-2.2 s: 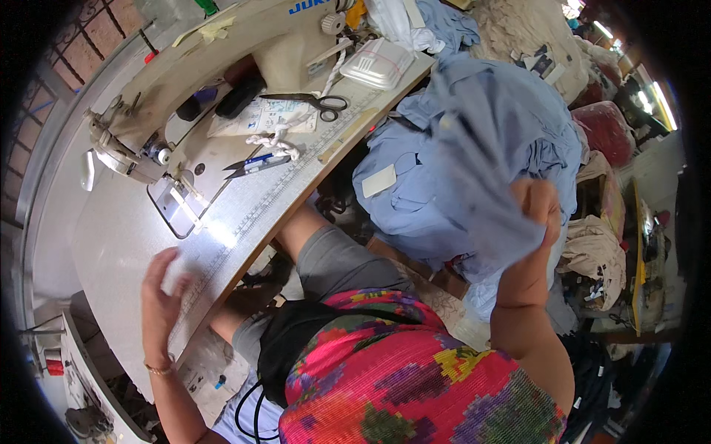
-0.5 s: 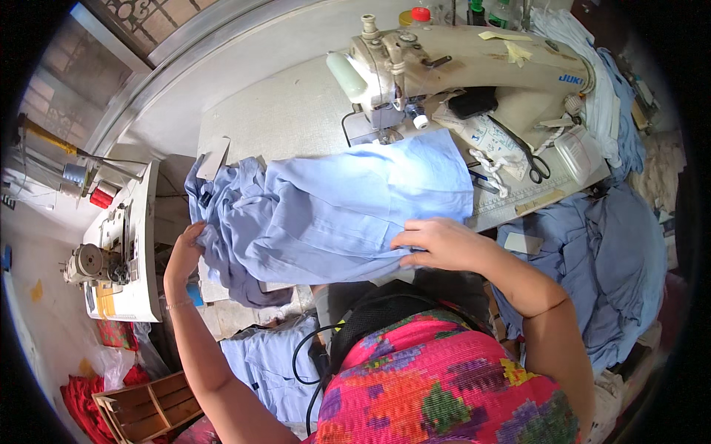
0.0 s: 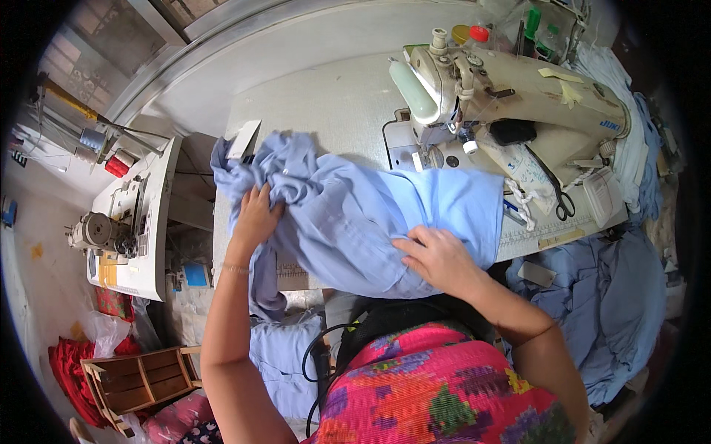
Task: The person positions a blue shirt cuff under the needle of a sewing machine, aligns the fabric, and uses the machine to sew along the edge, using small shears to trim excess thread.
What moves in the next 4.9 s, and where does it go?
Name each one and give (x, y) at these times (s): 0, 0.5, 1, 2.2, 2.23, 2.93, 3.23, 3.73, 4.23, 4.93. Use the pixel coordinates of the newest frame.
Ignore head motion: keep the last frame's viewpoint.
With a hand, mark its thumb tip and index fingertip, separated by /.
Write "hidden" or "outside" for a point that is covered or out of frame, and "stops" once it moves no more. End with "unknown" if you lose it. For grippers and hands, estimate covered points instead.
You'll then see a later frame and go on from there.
light blue button-up shirt: (350, 222) (360, 200) (368, 208) (343, 216) (345, 217) (349, 220) (353, 219) (349, 220) (345, 215) (369, 225)
clear bottle with green cap and label: hidden hidden hidden (177, 403) (177, 403) (174, 415) (179, 393) (181, 322) (282, 86) (389, 40)
left hand: (281, 205)/(266, 185) (273, 168)/(281, 142) (340, 254)/(329, 222) (344, 284)/(335, 260) (336, 284)/(326, 262) (205, 386)/(194, 404) (191, 380)/(177, 399) (204, 317)/(192, 295) (313, 94)/(297, 81) (409, 57)/(377, 32)
right hand: (408, 264)/(400, 245) (419, 261)/(412, 244) (485, 252)/(473, 231) (425, 244)/(409, 235) (426, 244)/(411, 235) (432, 234)/(417, 225) (436, 235)/(421, 226) (434, 238)/(420, 230) (428, 246)/(415, 236) (421, 255)/(410, 242)

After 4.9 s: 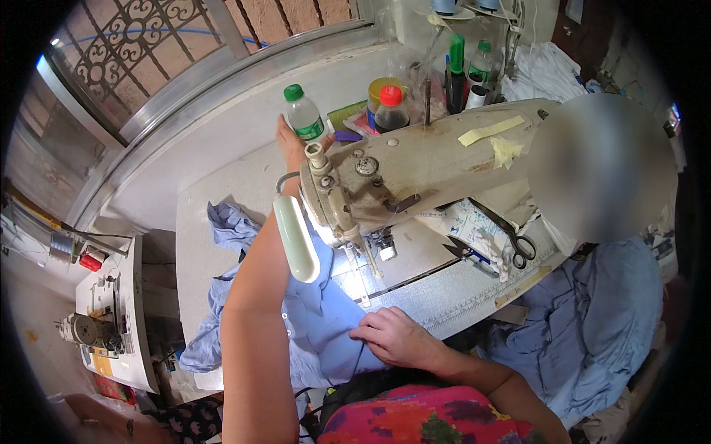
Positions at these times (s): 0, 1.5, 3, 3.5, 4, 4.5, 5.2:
light blue button-up shirt: (320, 316) (289, 318) (291, 317) (290, 324) (291, 324) (303, 326) (281, 343)
clear bottle with green cap and label: (304, 120) (303, 113) (422, 87) (443, 81) (447, 107) stops
dark drink bottle with red cap: (390, 113) (100, 359) hidden hidden hidden hidden hidden
small pale yellow sticker: (250, 284) (250, 284) (250, 284) (250, 284) (250, 284) (250, 284) (215, 260)
left hand: (330, 131)/(292, 112) (110, 348)/(98, 347) (225, 344)/(212, 326) (232, 343)/(211, 326) (263, 316)/(256, 305) (250, 312)/(245, 307) (277, 353)/(234, 324)
right hand: (371, 343)/(357, 334) (384, 210)/(381, 198) (407, 139)/(412, 122) (423, 129)/(432, 109) (413, 258)/(408, 239) (372, 336)/(366, 333) (210, 288)/(205, 284)

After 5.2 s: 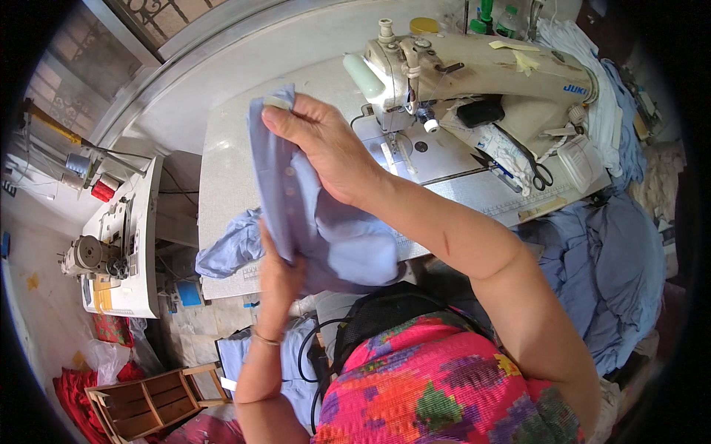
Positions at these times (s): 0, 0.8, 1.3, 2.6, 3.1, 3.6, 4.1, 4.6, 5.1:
light blue button-up shirt: (317, 216) (305, 197) (299, 192) (301, 190) (300, 191) (307, 187) (300, 187) (311, 192) (307, 192)
small pale yellow sticker: (277, 103) (383, 224) (375, 227) hidden hidden hidden hidden hidden hidden
left hand: (300, 251)/(261, 214) (253, 221)/(272, 188) (379, 230)/(375, 227) (204, 284)/(209, 284) (205, 272)/(206, 264) (292, 201)/(290, 194) (271, 189)/(272, 187) (283, 215)/(286, 210) (282, 210)/(283, 205)
right hand: (272, 116)/(262, 122) (393, 215)/(377, 198) (395, 216)/(383, 193) (401, 205)/(393, 185) (400, 191)/(392, 183) (392, 201)/(382, 185) (366, 237)/(358, 209) (389, 211)/(386, 214) (389, 215)/(394, 225)

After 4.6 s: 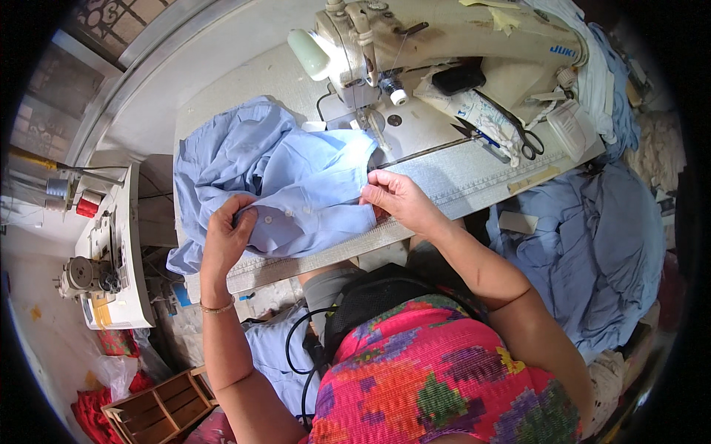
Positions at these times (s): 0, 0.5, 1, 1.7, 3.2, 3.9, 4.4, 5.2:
left hand: (252, 211)/(255, 205) (251, 206)/(252, 200) (251, 206)/(253, 199) (347, 220)/(353, 202) (359, 218)/(358, 208) (354, 213)/(354, 202) (291, 216)/(284, 203) (284, 204)/(283, 194)
right hand: (362, 194)/(360, 197) (362, 199)/(369, 209) (362, 213)/(362, 211) (365, 214)/(357, 196) (373, 198)/(363, 198) (372, 208)/(365, 201) (391, 193)/(386, 190) (387, 188)/(379, 179)

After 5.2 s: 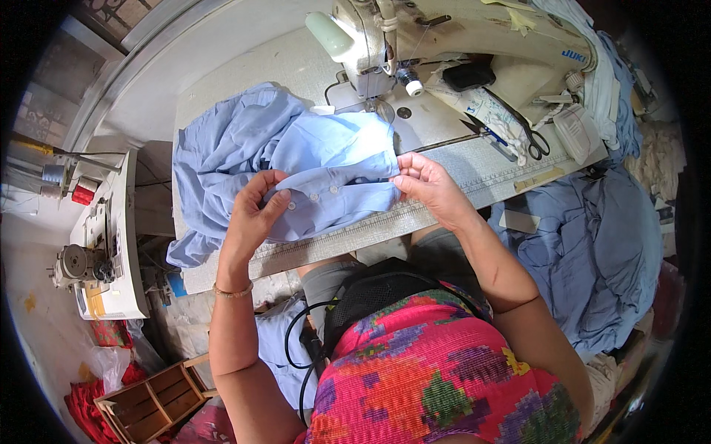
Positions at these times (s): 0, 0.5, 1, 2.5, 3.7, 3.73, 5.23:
light blue button-up shirt: (283, 161) (284, 160) (296, 174) (292, 181) (303, 202) (302, 202) (270, 187)
left hand: (289, 193)/(288, 183) (281, 180)/(285, 172) (297, 198)/(296, 188) (291, 218)/(289, 203) (306, 163)/(316, 149) (293, 161)/(299, 146) (355, 150)/(351, 148)
right hand: (395, 180)/(386, 170) (386, 208)/(375, 165) (409, 204)/(393, 160) (394, 210)/(381, 186) (389, 214)/(376, 206) (379, 208)/(366, 201) (417, 196)/(409, 173)

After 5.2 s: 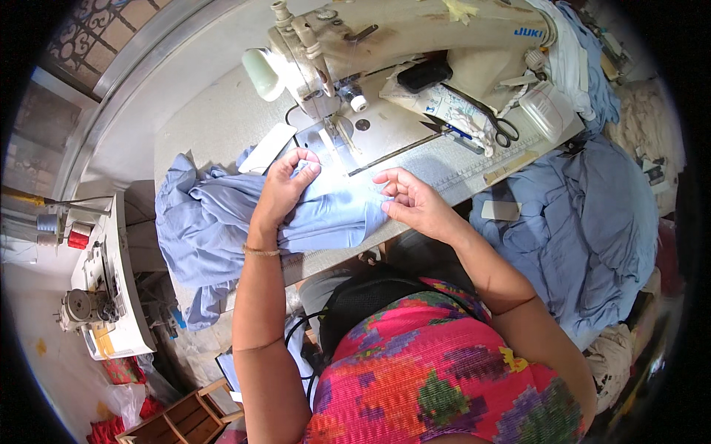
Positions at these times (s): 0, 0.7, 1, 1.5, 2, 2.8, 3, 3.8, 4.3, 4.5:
light blue button-up shirt: (244, 216) (244, 212) (243, 212) (242, 213) (241, 214) (244, 217) (240, 217) (235, 218) (261, 229) (261, 236)
left hand: (320, 169)/(316, 167) (326, 179)/(318, 169) (327, 179)/(320, 169) (325, 175)/(319, 167) (324, 175)/(319, 167) (322, 173)/(317, 164) (324, 179)/(324, 168) (331, 189)/(326, 186) (315, 191)/(311, 193) (314, 196)/(309, 198)
right hand: (385, 205)/(375, 184) (344, 144)/(338, 141) (360, 127)/(357, 124) (363, 98)/(359, 88) (341, 127)/(340, 122) (340, 185)/(330, 165) (344, 186)/(332, 165) (348, 194)/(334, 168) (354, 181)/(337, 169) (356, 202)/(341, 176)

